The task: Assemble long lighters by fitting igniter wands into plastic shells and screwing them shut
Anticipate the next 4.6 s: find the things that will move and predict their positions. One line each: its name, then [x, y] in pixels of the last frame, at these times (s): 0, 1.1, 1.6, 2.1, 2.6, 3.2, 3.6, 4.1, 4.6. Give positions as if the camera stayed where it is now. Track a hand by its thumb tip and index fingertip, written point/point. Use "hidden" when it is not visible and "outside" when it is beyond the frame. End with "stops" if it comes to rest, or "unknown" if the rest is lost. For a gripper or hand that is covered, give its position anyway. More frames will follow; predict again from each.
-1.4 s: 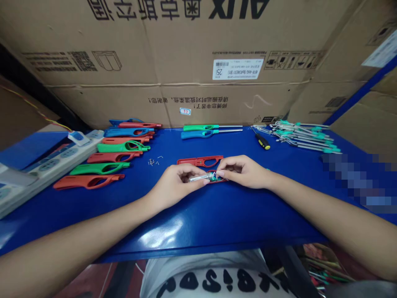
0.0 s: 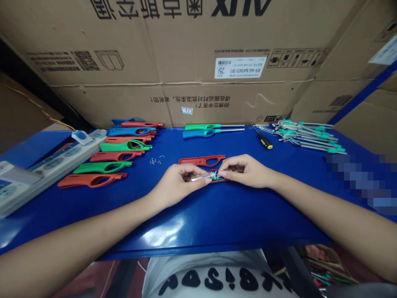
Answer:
left hand: [212, 182]/[210, 178] [213, 179]/[213, 178] [213, 180]/[213, 178] [213, 177]/[212, 177] [213, 178]/[214, 178] [204, 182]/[203, 178] [203, 184]/[202, 181] stops
right hand: [220, 176]/[219, 179] [216, 175]/[217, 177] [213, 176]/[215, 178] [213, 174]/[218, 173] [211, 176]/[218, 177] [219, 159]/[218, 165] [219, 160]/[219, 169] [218, 172]/[212, 172] [220, 183]/[207, 181]

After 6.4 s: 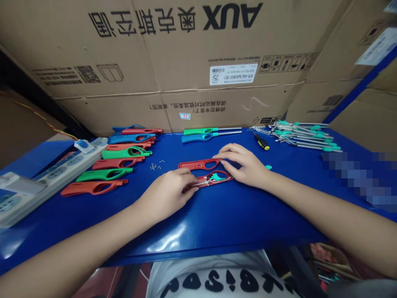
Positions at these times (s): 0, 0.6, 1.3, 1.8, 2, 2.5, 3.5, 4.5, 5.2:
red lighter shell cover half: [200, 165] [204, 164] [206, 161] [208, 164] [208, 170] [209, 176] stops
left hand: [195, 186]/[199, 186] [195, 185]/[200, 183] [194, 186]/[199, 183] [194, 171]/[199, 164] [199, 177]/[203, 167] [201, 184]/[203, 176] [199, 183]/[203, 177] [198, 182]/[200, 175] [197, 185]/[199, 178]
right hand: [222, 162]/[212, 161] [224, 165]/[221, 164] [222, 165]/[223, 164] [221, 160]/[220, 158] [222, 162]/[216, 160] [222, 182]/[214, 171] [227, 178]/[219, 171] [228, 178]/[219, 168] [227, 182]/[232, 175]

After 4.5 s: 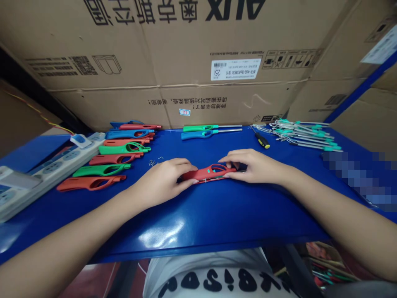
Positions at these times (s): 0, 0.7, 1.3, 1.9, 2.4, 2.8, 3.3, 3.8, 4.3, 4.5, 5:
red lighter shell half with igniter wand: [207, 180] [206, 180] [207, 179] [207, 176] [208, 174] [206, 175] [204, 178] [204, 181] [206, 174] [206, 170] [202, 175]
small teal plastic collar: hidden hidden hidden hidden hidden hidden hidden [263, 161] [266, 161] [261, 158] [247, 153]
left hand: [197, 180]/[199, 173] [196, 183]/[197, 176] [197, 183]/[197, 178] [202, 181]/[199, 175] [201, 178]/[202, 172] [203, 181]/[203, 173] [204, 185]/[207, 169] [206, 187]/[212, 175] [204, 178]/[209, 170] [200, 174]/[206, 165] [203, 181]/[206, 170]
right hand: [227, 176]/[218, 166] [227, 180]/[231, 173] [226, 177]/[231, 175] [224, 178]/[230, 175] [224, 174]/[228, 170] [220, 174]/[220, 169] [222, 178]/[211, 168] [219, 181]/[213, 175] [218, 174]/[216, 169] [223, 168]/[221, 164] [219, 173]/[219, 162]

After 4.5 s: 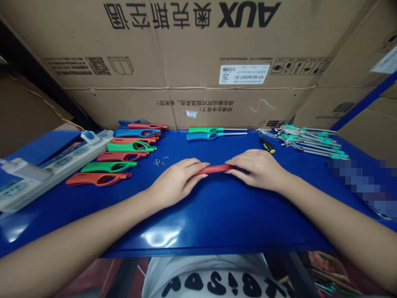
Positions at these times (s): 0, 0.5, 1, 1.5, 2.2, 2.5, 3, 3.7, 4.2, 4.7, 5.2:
red lighter shell cover half: [210, 169] [206, 174] [197, 167] [203, 178] [206, 181] [206, 178] [212, 176] [224, 180] stops
red lighter shell half with igniter wand: [211, 171] [207, 176] [198, 170] [203, 180] [207, 184] [207, 181] [212, 179] [224, 183] stops
black and yellow screwdriver: [267, 145] [267, 145] [267, 145] [267, 145] [267, 145] [267, 145] [265, 141] [204, 153] [189, 153] [218, 141] [237, 145]
small teal plastic collar: [266, 163] [251, 157] [241, 152] [225, 173] [227, 175] [231, 170] [240, 172] hidden hidden hidden hidden
tiny metal screw: hidden hidden hidden hidden hidden hidden hidden hidden hidden [185, 148] [200, 156]
left hand: [205, 176]/[211, 167] [207, 183]/[211, 172] [200, 172]/[203, 165] [207, 184]/[213, 175] [207, 186]/[213, 176] [206, 184]/[210, 170] [201, 181]/[208, 169] [208, 190]/[218, 180] [209, 192]/[219, 184] [213, 190]/[220, 175] [200, 158]/[206, 159]
right hand: [227, 171]/[226, 167] [223, 176]/[223, 165] [242, 154]/[240, 152] [225, 174]/[223, 173] [224, 178]/[222, 177] [228, 174]/[229, 171] [258, 145]/[267, 137] [205, 157]/[202, 151] [192, 155]/[189, 150] [230, 134]/[226, 138] [250, 137]/[242, 140]

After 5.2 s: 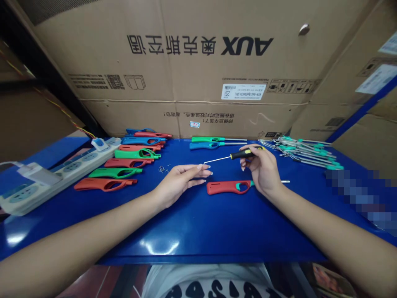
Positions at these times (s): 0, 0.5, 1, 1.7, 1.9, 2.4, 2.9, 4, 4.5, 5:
black and yellow screwdriver: [239, 155] [238, 157] [240, 158] [241, 157] [242, 157] [242, 160] [242, 160] [226, 146] [222, 151] [220, 155]
tiny metal screw: [204, 164] [206, 168] [204, 170] [205, 168] [204, 168] [207, 173] [208, 173] [212, 181] hidden hidden
left hand: [204, 165]/[210, 167] [206, 166]/[207, 168] [206, 167]/[205, 169] [205, 168]/[205, 165] [206, 174]/[207, 167] [207, 175]/[207, 176] [208, 176]/[208, 177] [216, 184]/[217, 187] [217, 197]/[219, 177] [214, 194]/[220, 184]
right hand: [251, 147]/[243, 150] [247, 150]/[241, 154] [249, 150]/[241, 153] [251, 149]/[243, 152] [250, 149]/[243, 152] [250, 151]/[245, 153] [251, 152]/[246, 154] [213, 152]/[207, 132] [213, 157]/[207, 137] [210, 161]/[202, 142]

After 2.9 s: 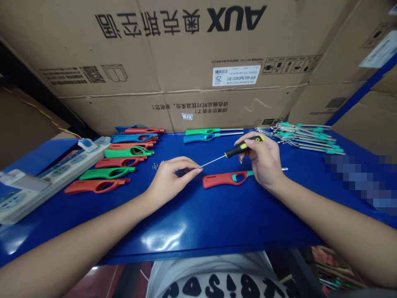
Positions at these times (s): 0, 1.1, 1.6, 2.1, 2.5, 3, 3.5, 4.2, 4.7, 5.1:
black and yellow screwdriver: [234, 151] [210, 139] [209, 143] [206, 148] [208, 150] [203, 152] stops
tiny metal screw: [201, 167] [204, 176] hidden hidden hidden hidden hidden hidden hidden hidden
left hand: [201, 170]/[202, 172] [210, 178]/[211, 181] [212, 191]/[214, 170] [209, 188]/[215, 177] [209, 188]/[212, 181] [210, 188]/[212, 182] [211, 188]/[216, 179] stops
right hand: [244, 141]/[240, 145] [201, 145]/[192, 123] [203, 150]/[194, 129] [201, 155]/[190, 134] [195, 160]/[192, 137] [202, 150]/[182, 142] [197, 162]/[189, 139] [195, 155]/[191, 140] [198, 150]/[192, 137] [202, 142]/[191, 131]

